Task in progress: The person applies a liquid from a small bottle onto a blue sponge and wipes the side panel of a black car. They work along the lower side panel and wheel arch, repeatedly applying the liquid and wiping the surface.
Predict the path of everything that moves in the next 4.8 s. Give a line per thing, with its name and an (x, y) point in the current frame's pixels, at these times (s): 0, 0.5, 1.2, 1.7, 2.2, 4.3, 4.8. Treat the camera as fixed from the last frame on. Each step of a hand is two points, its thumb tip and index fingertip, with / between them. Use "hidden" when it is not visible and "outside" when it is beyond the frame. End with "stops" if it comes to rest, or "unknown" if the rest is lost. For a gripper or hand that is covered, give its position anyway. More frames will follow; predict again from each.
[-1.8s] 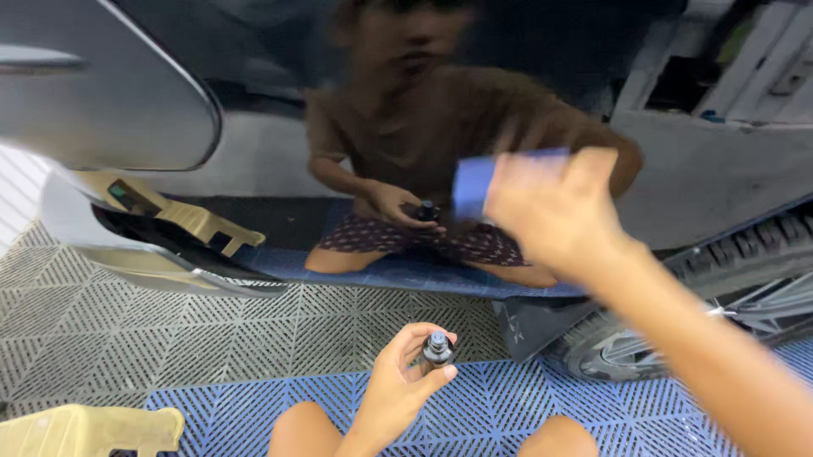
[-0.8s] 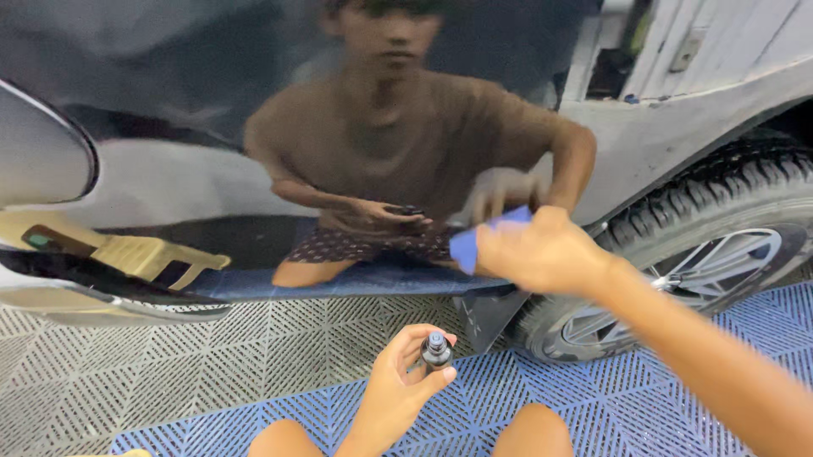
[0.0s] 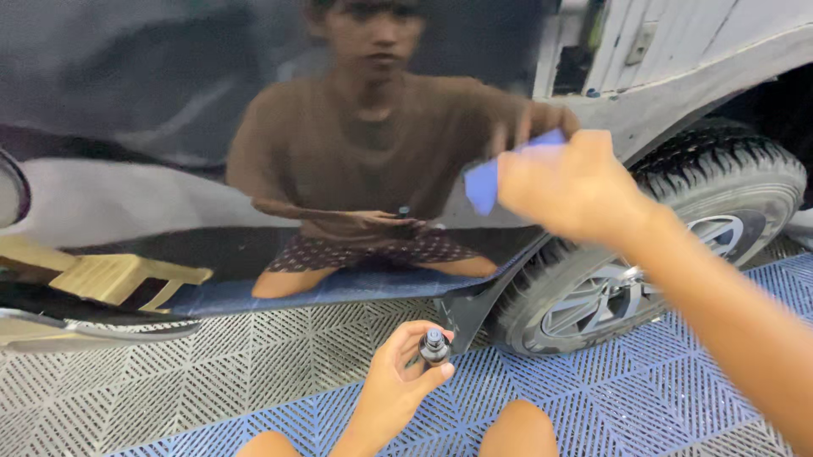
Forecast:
small dark glass bottle: (433, 350) (455, 350) (465, 348) (464, 343) (461, 347) (280, 385) (266, 389)
blue applicator sponge: (511, 170) (528, 235) (576, 207) (684, 57) outside hidden hidden
left hand: (449, 372)/(442, 336) (470, 372)/(463, 336) (479, 369)/(472, 334) (480, 363)/(472, 329) (477, 368)/(469, 334) (297, 400)/(287, 367) (282, 405)/(272, 373)
right hand: (529, 195)/(522, 191) (532, 241)/(515, 233) (584, 215)/(571, 209) (677, 114)/(680, 121) (795, 69)/(804, 59) (397, 13)/(394, 17) unknown

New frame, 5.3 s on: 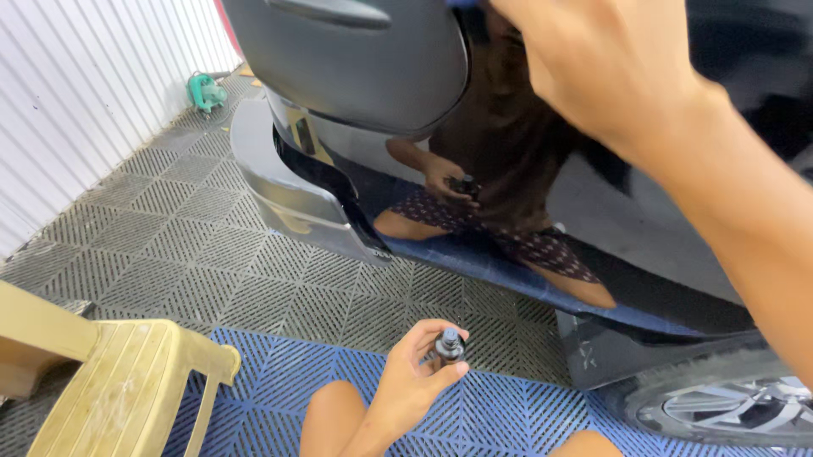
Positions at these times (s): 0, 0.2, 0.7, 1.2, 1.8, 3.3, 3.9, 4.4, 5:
small dark glass bottle: (448, 349) (452, 354) (423, 354) (411, 359) (427, 367) (502, 387) (538, 395) (555, 396) (582, 405)
blue applicator sponge: (470, 4) (510, 86) (382, 141) (419, 258) (455, 271) (575, 317) (616, 317) (667, 327) (810, 308)
left hand: (464, 370)/(456, 334) (465, 376)/(458, 339) (435, 374)/(429, 340) (426, 378)/(417, 343) (442, 386)/(434, 351) (518, 411)/(510, 372) (555, 419)/(546, 379) (573, 421)/(562, 381) (599, 432)/(591, 392)
right hand: (544, 36)/(532, 29) (526, 123)/(507, 101) (404, 179)/(390, 153) (423, 280)/(411, 260) (459, 286)/(443, 267) (575, 331)/(554, 313) (617, 330)/(603, 318) (665, 337)/(649, 327) (797, 327)/(779, 321)

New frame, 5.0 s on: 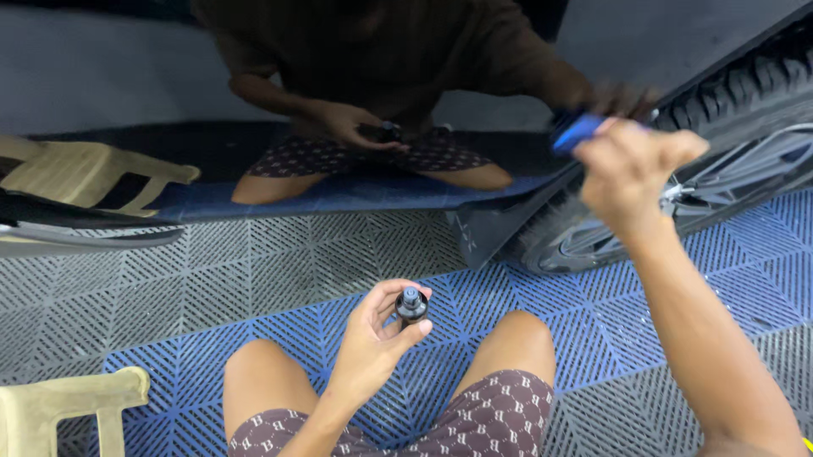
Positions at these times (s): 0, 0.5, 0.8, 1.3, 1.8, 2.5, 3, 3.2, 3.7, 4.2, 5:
small dark glass bottle: (410, 308) (438, 299) (449, 298) (401, 315) (386, 314) (414, 296) (356, 304) (316, 311) (314, 268) (229, 211) (205, 185)
blue applicator sponge: (592, 132) (659, 86) (811, 1) (481, 212) (405, 214) outside outside outside outside outside outside
left hand: (428, 328)/(418, 292) (455, 319)/(445, 282) (465, 319)/(455, 282) (418, 335)/(407, 300) (403, 334)/(393, 298) (430, 317)/(422, 279) (379, 320)/(367, 280) (339, 323)/(327, 285) (333, 289)/(323, 246) (256, 234)/(236, 183) (226, 204)/(214, 139)
right hand: (587, 155)/(568, 157) (667, 110)/(661, 110) (764, 52)/(788, 36) (475, 232)/(456, 215) (411, 234)/(388, 219) outside unknown

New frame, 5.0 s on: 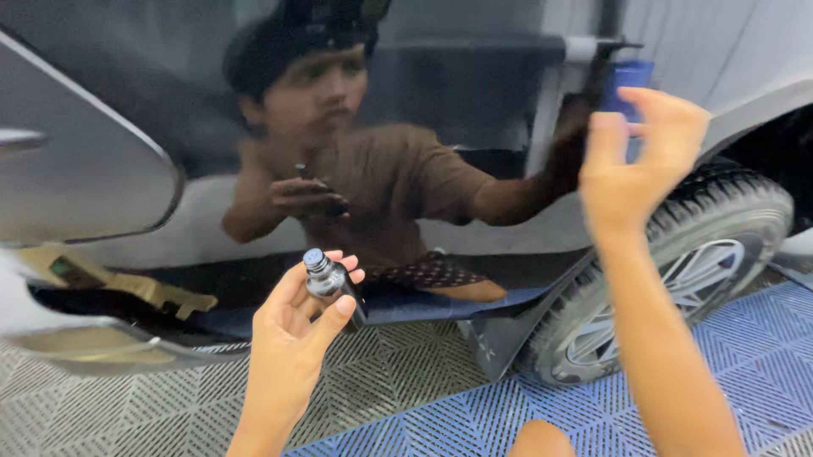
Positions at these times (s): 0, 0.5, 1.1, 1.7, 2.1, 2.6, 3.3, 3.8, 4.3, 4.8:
small dark glass bottle: (333, 288) (300, 307) (263, 333) (298, 325) (260, 345) (192, 387) (171, 409) (188, 402) (211, 383) (175, 410)
blue applicator sponge: (626, 107) (490, 137) (284, 161) (640, 176) (294, 154) (149, 251) (129, 247) (165, 268) (504, 186) (147, 295)
left hand: (351, 301)/(339, 256) (318, 319)/(307, 276) (278, 343)/(266, 297) (311, 337)/(302, 296) (272, 352)/(262, 314) (205, 392)/(195, 352) (186, 415)/(175, 374) (203, 406)/(194, 364) (226, 389)/(215, 348) (189, 415)/(178, 372)
right hand: (610, 125)/(623, 109) (472, 154)/(484, 140) (286, 197)/(279, 177) (626, 201)/(639, 178) (311, 179)/(293, 165) (178, 273)/(148, 251) (185, 282)/(162, 258) (208, 293)/(172, 272) (486, 206)/(493, 179) (161, 318)/(140, 303)

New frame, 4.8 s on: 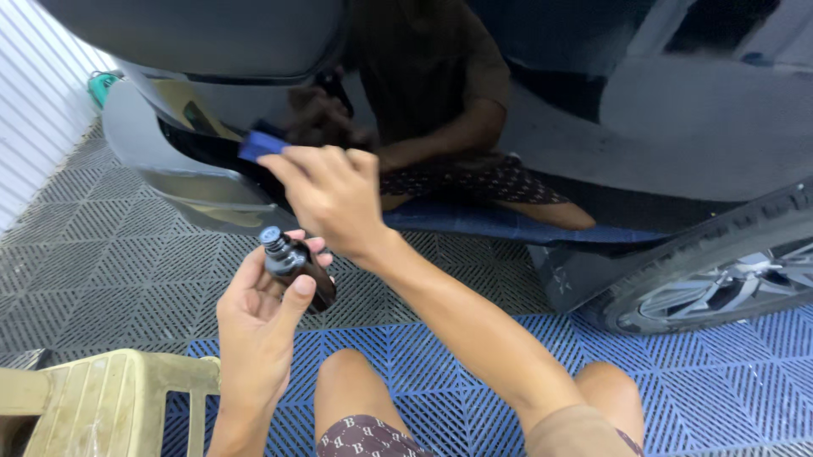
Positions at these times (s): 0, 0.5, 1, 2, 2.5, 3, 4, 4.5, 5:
small dark glass bottle: (299, 269) (334, 270) (294, 307) (273, 330) (342, 303) (383, 294) (328, 321) (347, 315) (384, 305)
blue applicator sponge: (274, 151) (597, 189) (324, 201) (345, 230) (513, 248) (504, 246) (354, 223) (370, 170) (420, 99)
left hand: (312, 276)/(299, 235) (347, 280)/(338, 238) (306, 314)/(298, 274) (285, 334)/(277, 296) (355, 311)/(347, 275) (394, 304)/(387, 266) (339, 327)/(331, 294) (359, 321)/(350, 287) (398, 314)/(387, 280)
right hand: (285, 179)/(269, 158) (576, 195)/(590, 191) (337, 218)/(328, 210) (341, 232)/(345, 230) (502, 243)/(513, 245) (504, 249)/(504, 249) (368, 247)/(352, 229) (388, 203)/(368, 183) (449, 152)/(430, 131)

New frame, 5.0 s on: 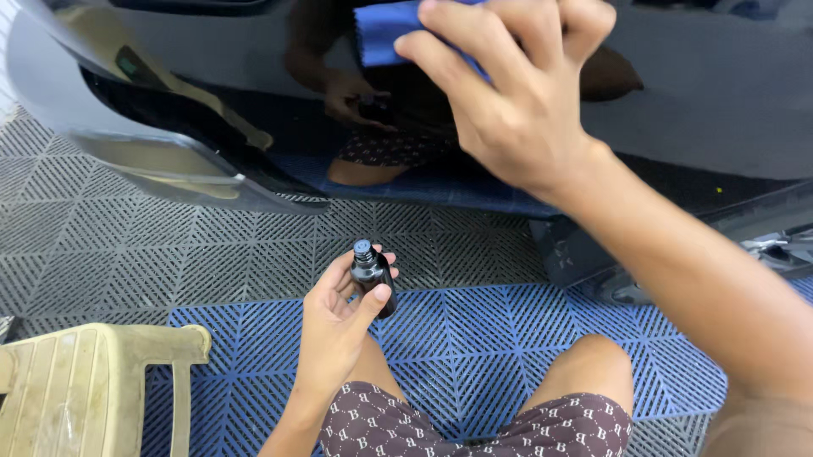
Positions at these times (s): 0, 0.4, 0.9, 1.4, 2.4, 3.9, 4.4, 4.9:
small dark glass bottle: (373, 278) (383, 275) (411, 270) (365, 285) (307, 304) (460, 282) (525, 274) (551, 270)
blue applicator sponge: (419, 32) (473, 188) (514, 211) (408, 190) (316, 180) (629, 229) outside (810, 99)
left hand: (388, 288)/(377, 250) (397, 282)/(385, 245) (426, 280)/(413, 241) (382, 292)/(367, 255) (319, 312)/(308, 275) (477, 293)/(464, 253) (542, 287)/(529, 247) (568, 284)/(555, 245)
right hand: (452, 102)/(430, 74) (484, 208)/(460, 197) (519, 232)/(492, 216) (421, 213)/(402, 198) (331, 214)/(310, 194) (632, 250)/(612, 234) outside (795, 134)/(786, 131)

